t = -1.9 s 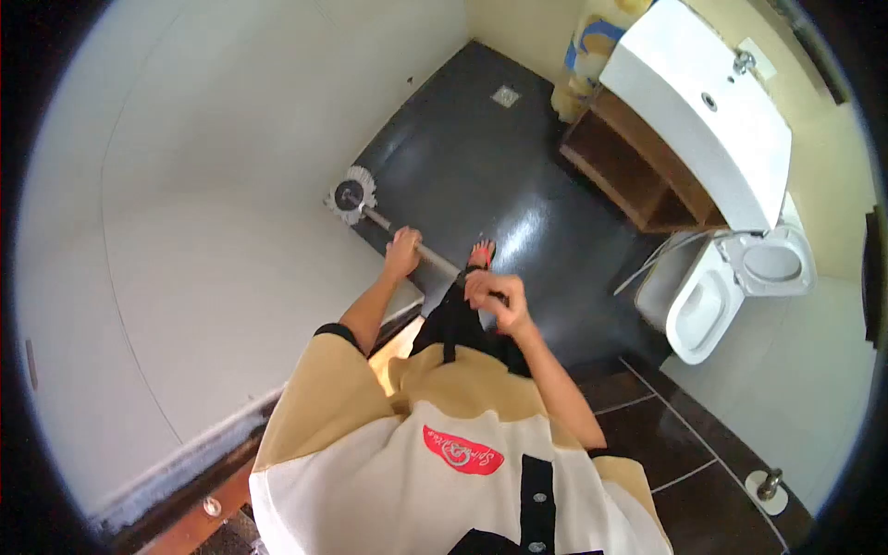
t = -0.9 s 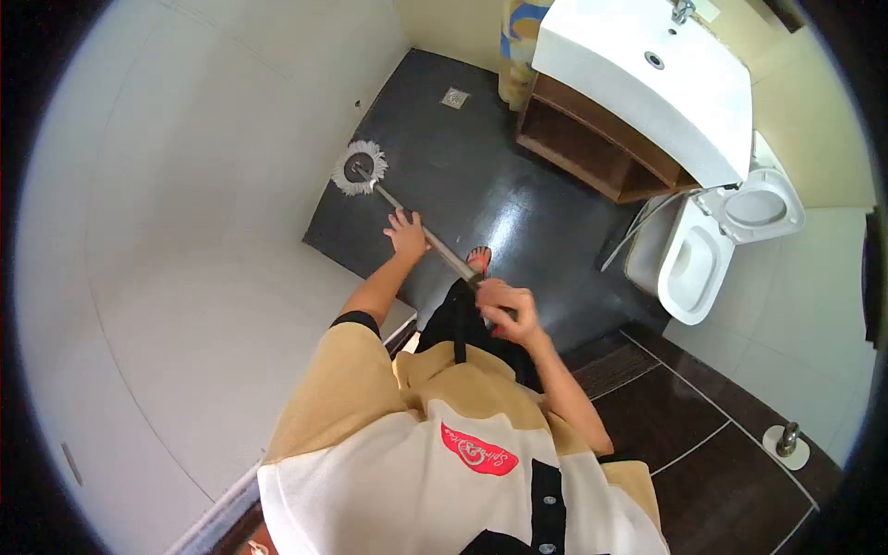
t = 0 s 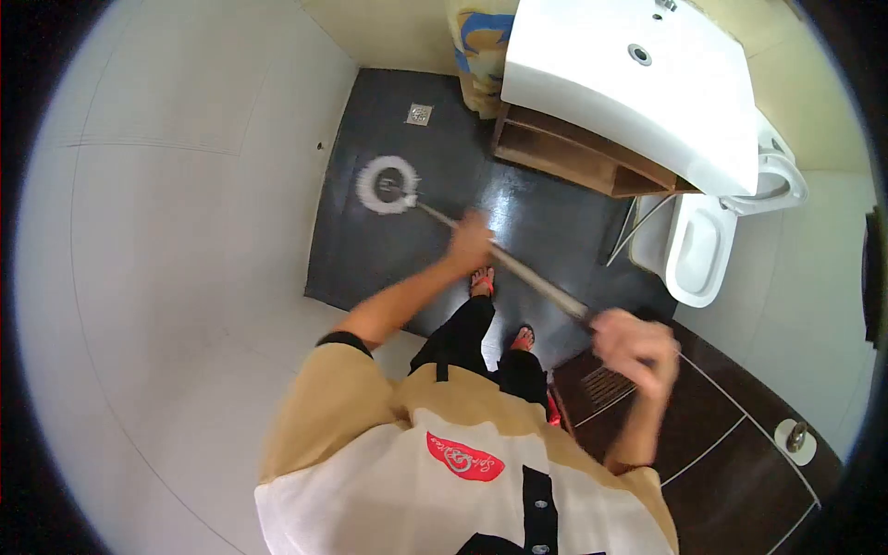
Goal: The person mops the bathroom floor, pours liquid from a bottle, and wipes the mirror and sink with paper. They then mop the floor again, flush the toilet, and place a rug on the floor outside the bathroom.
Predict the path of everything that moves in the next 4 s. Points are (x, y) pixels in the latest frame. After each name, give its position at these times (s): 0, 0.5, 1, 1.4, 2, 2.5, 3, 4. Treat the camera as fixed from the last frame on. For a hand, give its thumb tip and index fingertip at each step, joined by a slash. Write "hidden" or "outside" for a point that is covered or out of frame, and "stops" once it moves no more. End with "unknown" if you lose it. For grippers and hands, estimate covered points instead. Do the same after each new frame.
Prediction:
spin mop with metal handle: (499, 255) (457, 181) (517, 201) (515, 306) (636, 448) (734, 458) (816, 360) (838, 184)
yellow dolphin shower curtain: (480, 55) (480, 55) (480, 55) (480, 55) (480, 55) outside outside (205, 148)
left hand: (492, 258)/(488, 243) (444, 172)/(440, 148) (528, 193)/(513, 160) (525, 293)/(516, 259) (623, 397)/(639, 377) outside unknown
right hand: (615, 368)/(614, 358) (510, 259)/(508, 258) (554, 296)/(552, 306) (519, 438)/(521, 443) (637, 543)/(627, 548) (763, 512)/(752, 505) unknown

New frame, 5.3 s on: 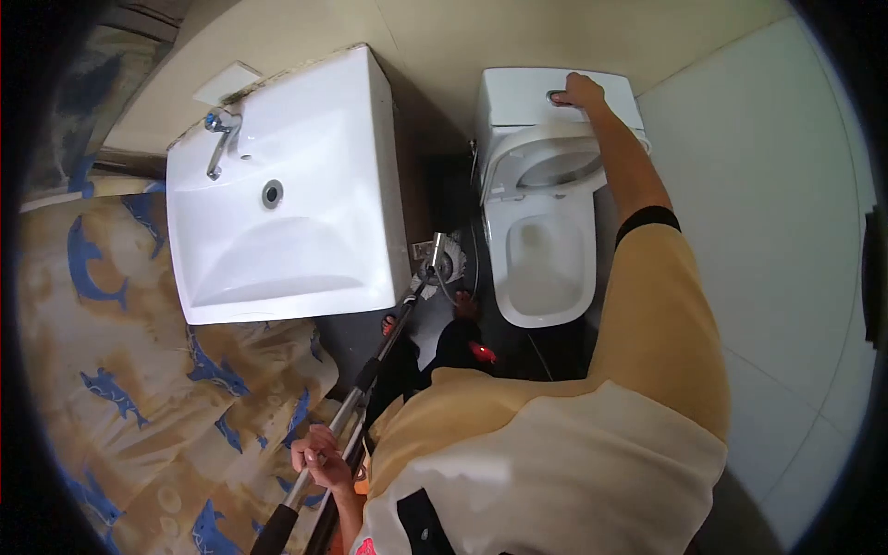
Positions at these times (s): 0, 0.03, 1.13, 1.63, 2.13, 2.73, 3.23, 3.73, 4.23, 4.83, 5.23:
spin mop with metal handle: (355, 394) (357, 394) (363, 391) (360, 393) (397, 374) (369, 408) (335, 401) (319, 393) (318, 383) (335, 397) (368, 373)
left hand: (309, 452)/(321, 451) (309, 450)/(320, 450) (312, 451)/(325, 453) (311, 451)/(324, 452) (378, 413)/(407, 396) (435, 387)/(429, 376) (407, 400)/(402, 385) (386, 403)/(388, 384) (383, 365)/(386, 360) (363, 396)/(380, 381) (416, 383)/(407, 382)
right hand: (552, 100)/(571, 86) (553, 100)/(571, 85) (552, 98)/(573, 85) (554, 102)/(571, 81) (562, 95)/(576, 87) (555, 157)/(567, 149) (478, 383)/(486, 393) (443, 410)/(469, 406) (439, 415)/(465, 413) (454, 430)/(478, 427) (553, 532)/(570, 533)

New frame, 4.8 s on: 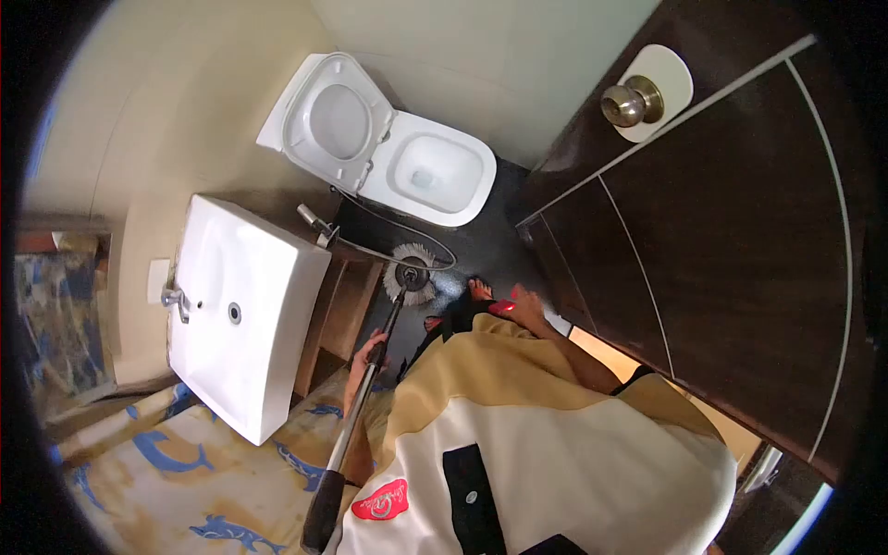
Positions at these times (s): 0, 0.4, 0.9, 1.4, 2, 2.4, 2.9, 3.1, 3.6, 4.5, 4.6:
spin mop with metal handle: (368, 380) (320, 305) (289, 298) (316, 271) (440, 541) (470, 486) (516, 337) (552, 352) (566, 418) (577, 338) (577, 341)
dark brown door: (708, 229) (708, 229) (695, 278) (640, 288) (650, 481) stops
left hand: (386, 359)/(382, 334) (361, 283)/(365, 294) (345, 298)/(341, 308) (348, 294)/(345, 304) (453, 486)/(457, 483) (472, 438)/(486, 435) (509, 308)/(518, 296) (536, 327)/(547, 318) (540, 399)/(550, 392) (566, 370)/(568, 370) (567, 374)/(569, 372)
right hand: (492, 312)/(515, 293) (585, 218)/(600, 196) (555, 145)/(595, 114) (405, 484)/(416, 486) outside outside (521, 442)/(514, 437) (557, 460)/(543, 457) (573, 529)/(556, 528) (473, 438)/(464, 441) (467, 440)/(462, 443)

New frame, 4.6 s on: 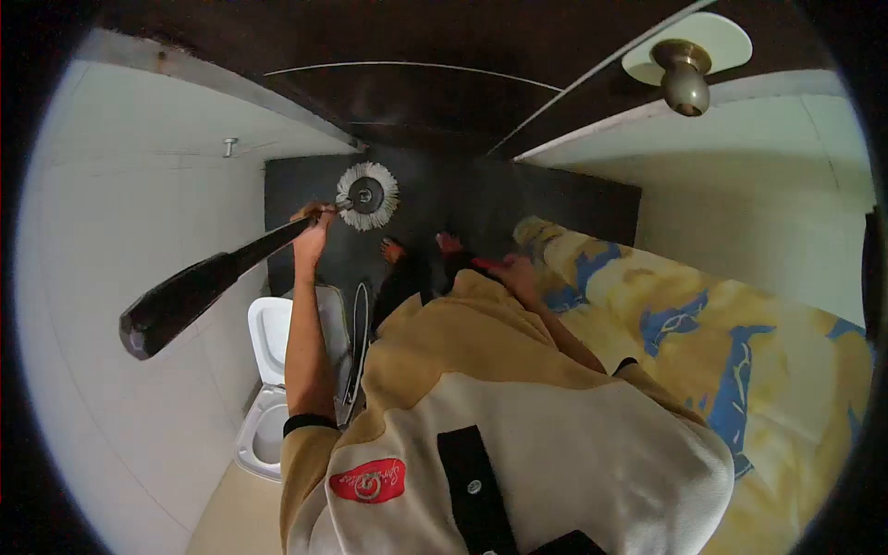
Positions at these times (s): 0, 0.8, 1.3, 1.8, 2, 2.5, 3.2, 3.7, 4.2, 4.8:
spin mop with metal handle: (277, 240) (305, 241) (439, 210) (292, 227) (222, 226) (150, 266) (182, 318) (133, 237) (190, 263) (331, 156)
left hand: (329, 212)/(328, 210) (347, 211)/(346, 208) (416, 220)/(408, 202) (341, 217)/(336, 206) (272, 210)/(267, 204) (189, 251)/(183, 247) (218, 316)/(216, 316) (181, 202)/(177, 201) (241, 252)/(233, 248) (365, 165)/(354, 156)
right hand: (486, 271)/(500, 268) (484, 270)/(498, 263) (410, 261)/(411, 244) (279, 295)/(335, 312) (145, 216)/(161, 249) (55, 202)/(62, 211) (124, 272)/(132, 275) (35, 245)/(42, 248) (112, 240)/(129, 239) (400, 93)/(430, 112)

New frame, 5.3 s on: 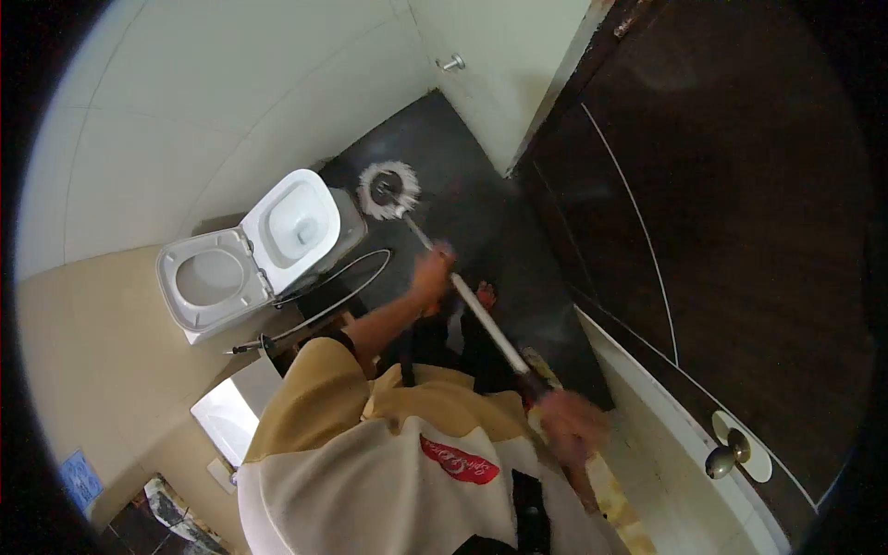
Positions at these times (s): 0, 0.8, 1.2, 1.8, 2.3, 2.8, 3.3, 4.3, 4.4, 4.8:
spin mop with metal handle: (463, 290) (564, 343) (475, 429) (337, 287) (313, 337) (267, 335) (381, 317) (573, 308) (570, 303) (638, 331)
yellow dolphin shower curtain: (615, 506) (615, 506) (615, 506) (615, 506) (615, 506) outside (478, 524) stops
dark brown door: (708, 222) (708, 222) (708, 222) (679, 258) (709, 345) (351, 48) stops
left hand: (452, 278)/(452, 259) (546, 314)/(543, 293) (480, 381)/(477, 363) (371, 312)/(367, 310) (358, 344)/(356, 342) (315, 340)/(314, 341) (413, 329)/(408, 331) (527, 270)/(528, 265) (527, 267)/(527, 262) (591, 314)/(586, 312)
right hand: (551, 430)/(553, 430) (661, 491)/(641, 485) outside (708, 447)/(741, 464) outside (615, 465)/(623, 472) (625, 451)/(655, 408) (685, 381)/(686, 383) (688, 365)/(689, 371) (741, 318)/(743, 314)

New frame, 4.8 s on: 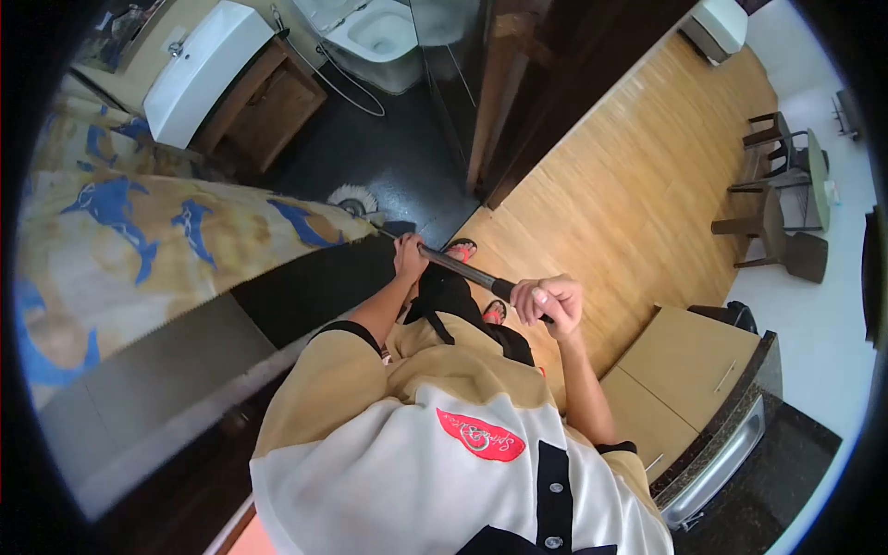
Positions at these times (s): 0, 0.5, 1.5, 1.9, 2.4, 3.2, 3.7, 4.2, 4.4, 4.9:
spin mop with metal handle: (441, 258) (520, 265) (479, 217) (412, 202) (394, 121) (300, 181) (363, 471) (484, 530) (482, 520) outside
yellow dolphin shower curtain: (146, 229) (146, 229) (146, 229) (146, 229) (146, 229) (146, 229) (105, 240) (71, 230) (57, 247) (150, 283)
left hand: (425, 247)/(425, 241) (501, 244)/(501, 237) (470, 216)/(470, 205) (411, 218)/(406, 209) (409, 141)/(410, 134) (339, 171)/(331, 188) (395, 365)/(409, 378) (483, 460)/(494, 465) (481, 469)/(492, 475) (462, 514)/(480, 514)
right hand: (546, 291)/(547, 316) (636, 351)/(629, 370) (601, 270)/(591, 294) (509, 168)/(512, 202) (430, 75)/(433, 109) outside/(207, 2) unknown

